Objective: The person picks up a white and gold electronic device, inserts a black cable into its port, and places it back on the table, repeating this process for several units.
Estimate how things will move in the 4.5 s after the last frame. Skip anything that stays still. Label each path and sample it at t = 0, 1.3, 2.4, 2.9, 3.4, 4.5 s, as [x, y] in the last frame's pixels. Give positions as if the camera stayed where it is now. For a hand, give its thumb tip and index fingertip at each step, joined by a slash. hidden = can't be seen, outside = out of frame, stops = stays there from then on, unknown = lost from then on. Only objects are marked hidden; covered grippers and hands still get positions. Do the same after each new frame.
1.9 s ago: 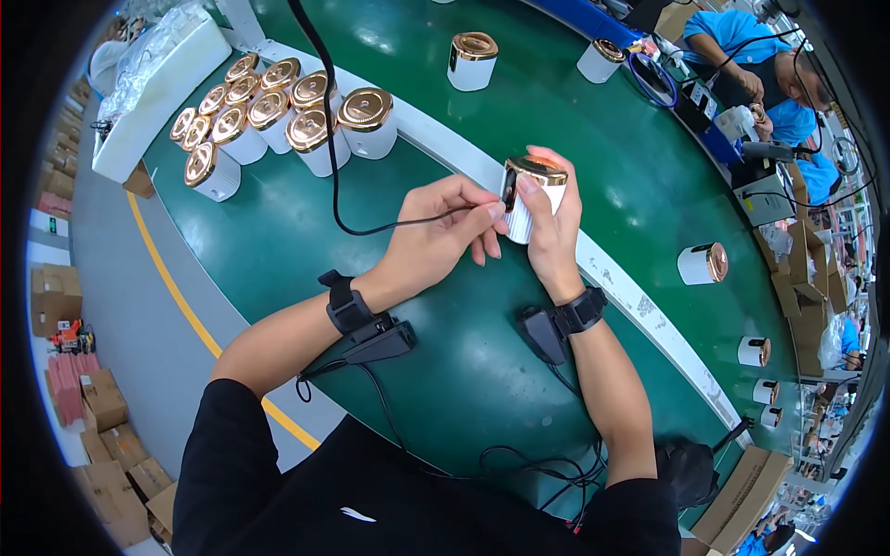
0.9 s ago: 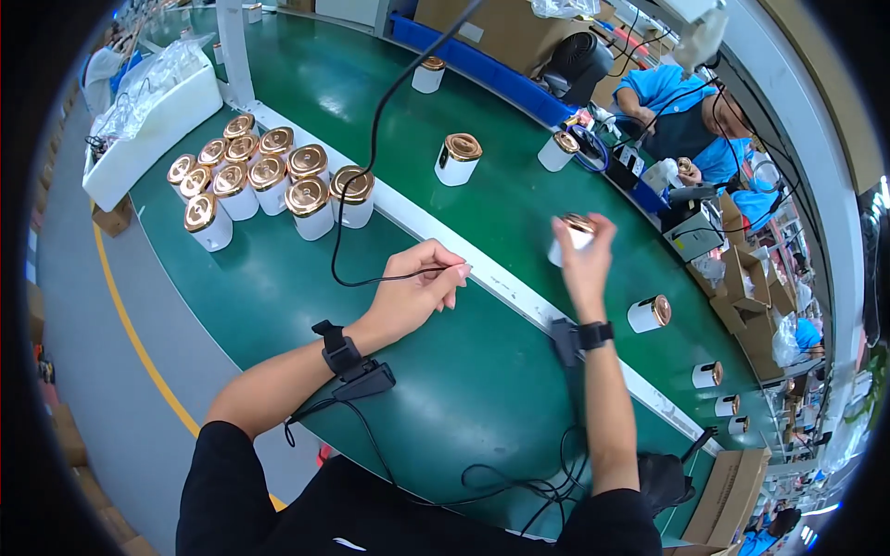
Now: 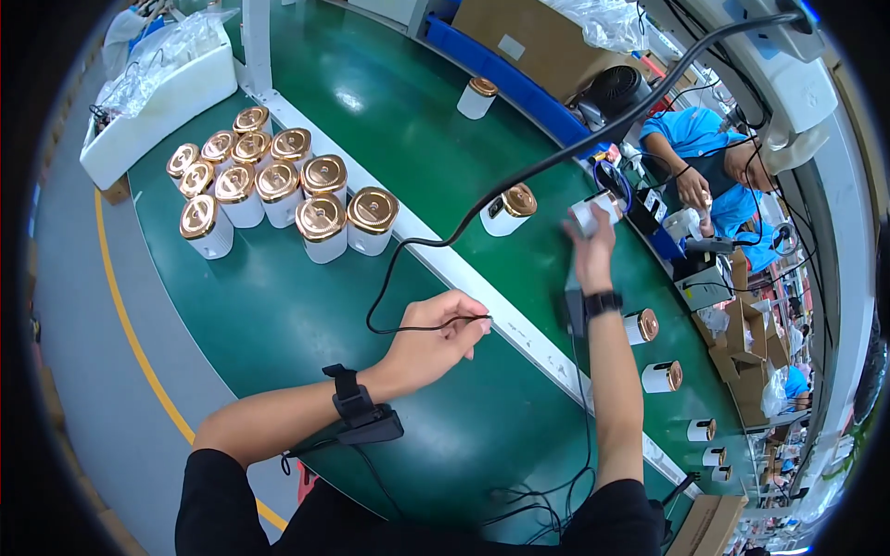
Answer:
black cable: [438, 242] [344, 262] [341, 235] [384, 226] [348, 254] [345, 253]
white and gold device: [595, 213] hidden [624, 305] [664, 368] stops
white and gold device: [508, 208] [508, 208] [508, 208] [508, 208] [542, 320] [533, 328]
left hand: [490, 328]/[489, 322] [493, 348]/[491, 343] [491, 332]/[484, 333] [491, 336]/[484, 338] [497, 333]/[502, 325] [487, 335]/[488, 330]

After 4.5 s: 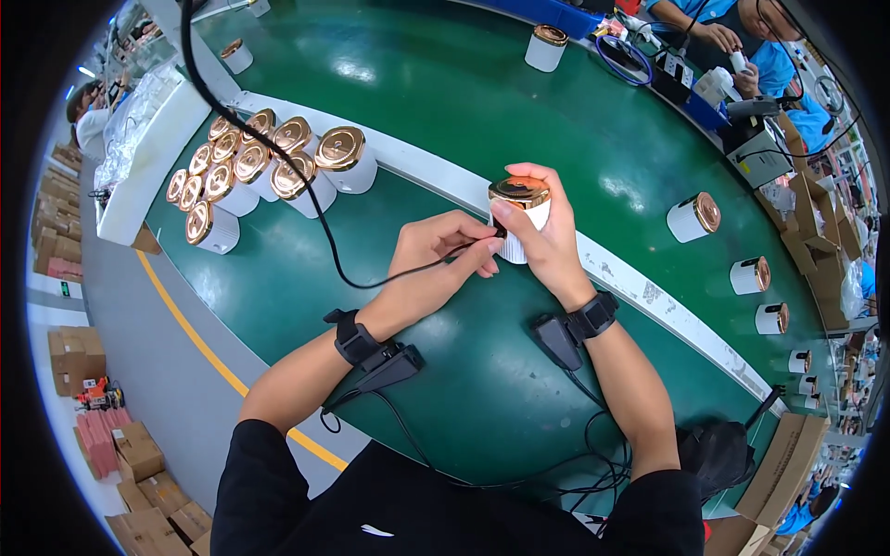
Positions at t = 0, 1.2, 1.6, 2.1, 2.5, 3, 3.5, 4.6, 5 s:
black cable: [314, 202] [436, 155] [349, 153] [311, 190] [315, 190] [297, 192] [290, 194] [289, 207] [287, 188]
white and gold device: [519, 218] [740, 279] stops
white and gold device: [545, 49] [574, 52] [530, 126] [508, 212] [510, 203] [507, 208] [515, 216] [521, 213] [522, 212]
left hand: [494, 243]/[496, 238] [507, 254]/[499, 258] [487, 232]/[483, 229] [486, 228]/[484, 222] [486, 234]/[484, 232] [478, 221]/[483, 224] [466, 211]/[476, 210] [470, 211]/[476, 205] [471, 205]/[479, 201]
right hand: [499, 204]/[510, 170] [556, 60]/[602, 48] [561, 110]/[537, 100] [516, 181]/[510, 153] [505, 193]/[519, 155] [501, 201]/[520, 156] [507, 193]/[522, 161] [506, 189]/[519, 163] [496, 191]/[524, 159]

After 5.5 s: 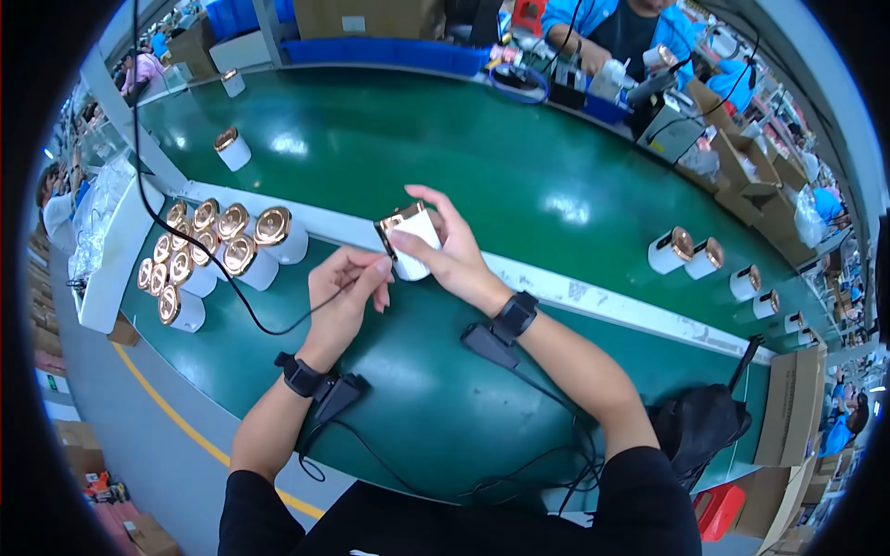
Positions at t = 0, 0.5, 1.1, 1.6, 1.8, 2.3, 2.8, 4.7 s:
black cable: [195, 243] [201, 217] [219, 217] [219, 228] [223, 225] [234, 222] [235, 222] hidden
white and gold device: [409, 240] [512, 181] [537, 211] stops
right hand: [397, 234]/[415, 189] [493, 177]/[519, 163] [402, 242]/[411, 259] [411, 230]/[418, 250] [417, 219]/[424, 243] [461, 266]/[497, 255] [470, 271]/[510, 264] [479, 259]/[509, 264]

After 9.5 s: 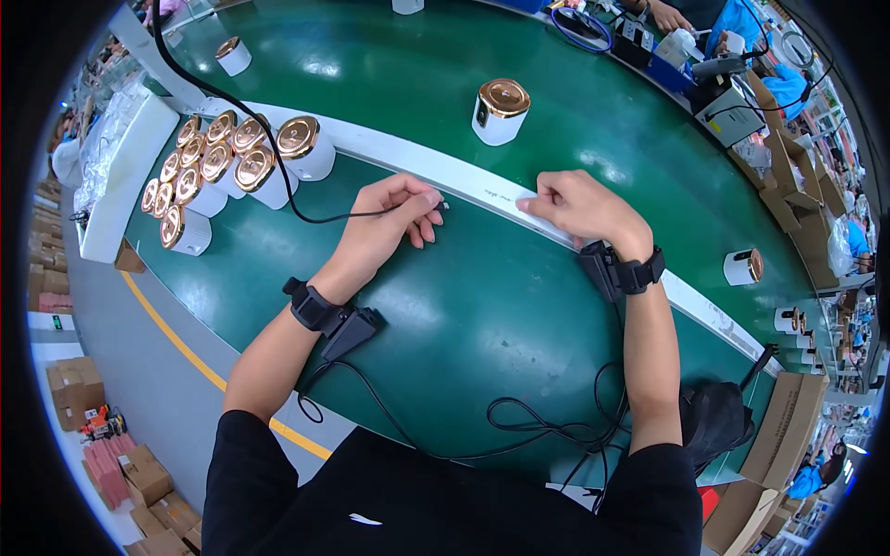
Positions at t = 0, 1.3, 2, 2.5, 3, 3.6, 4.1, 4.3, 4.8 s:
black cable: hidden [256, 154] [240, 203] [245, 200] [255, 197] [265, 202] [257, 203] [261, 198] [266, 194]
white and gold device: [499, 111] [527, 139] [469, 179] [466, 178] [466, 175] [463, 191] [475, 194] stops
right hand: [526, 199]/[560, 214] [534, 137]/[529, 118] [479, 173]/[491, 130] [471, 187]/[493, 130] [472, 188]/[492, 135] [469, 195]/[485, 146] [476, 182]/[499, 142] [477, 186]/[499, 145] [470, 192]/[500, 145]

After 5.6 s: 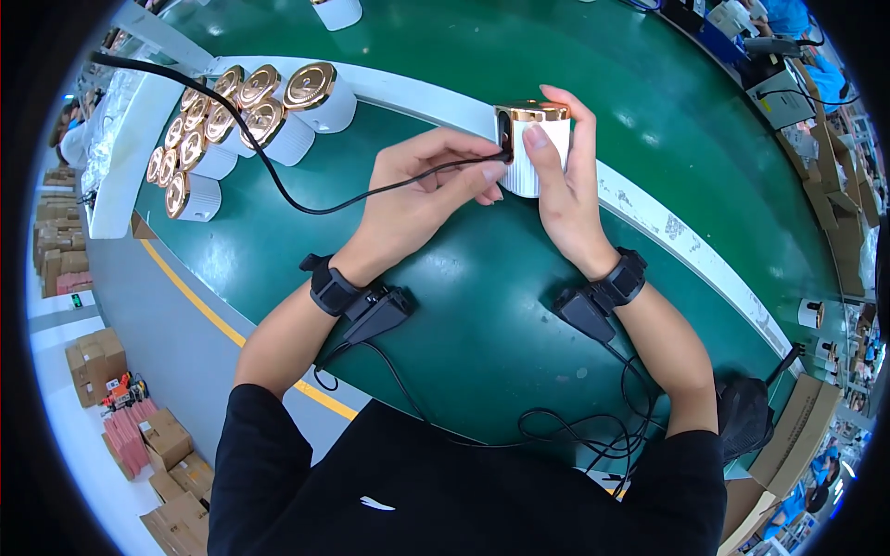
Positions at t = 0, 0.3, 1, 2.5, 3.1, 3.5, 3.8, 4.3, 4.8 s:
black cable: [268, 167] [276, 148] [277, 159] [319, 117] [278, 131] [266, 152] [264, 152] [254, 156] [261, 159]
white and gold device: [533, 147] [532, 144] [530, 153] [728, 146] stops
white and gold device: outside outside outside outside outside [465, 116] [481, 120] [487, 122] [494, 128]
left hand: [489, 170]/[495, 151] [491, 174]/[491, 150] [492, 176]/[493, 152] [492, 170]/[488, 176] [478, 164]/[475, 157] [476, 158]/[474, 142] [473, 159]/[474, 144] [468, 147]/[467, 136] [470, 152]/[476, 144]
right hand: [526, 133]/[548, 91] [519, 140]/[551, 90] [521, 138]/[542, 99] [710, 127]/[741, 126] [657, 10]/[637, 11] [526, 95]/[489, 83] [519, 101]/[491, 81] [514, 99]/[491, 77] [499, 114]/[500, 85]

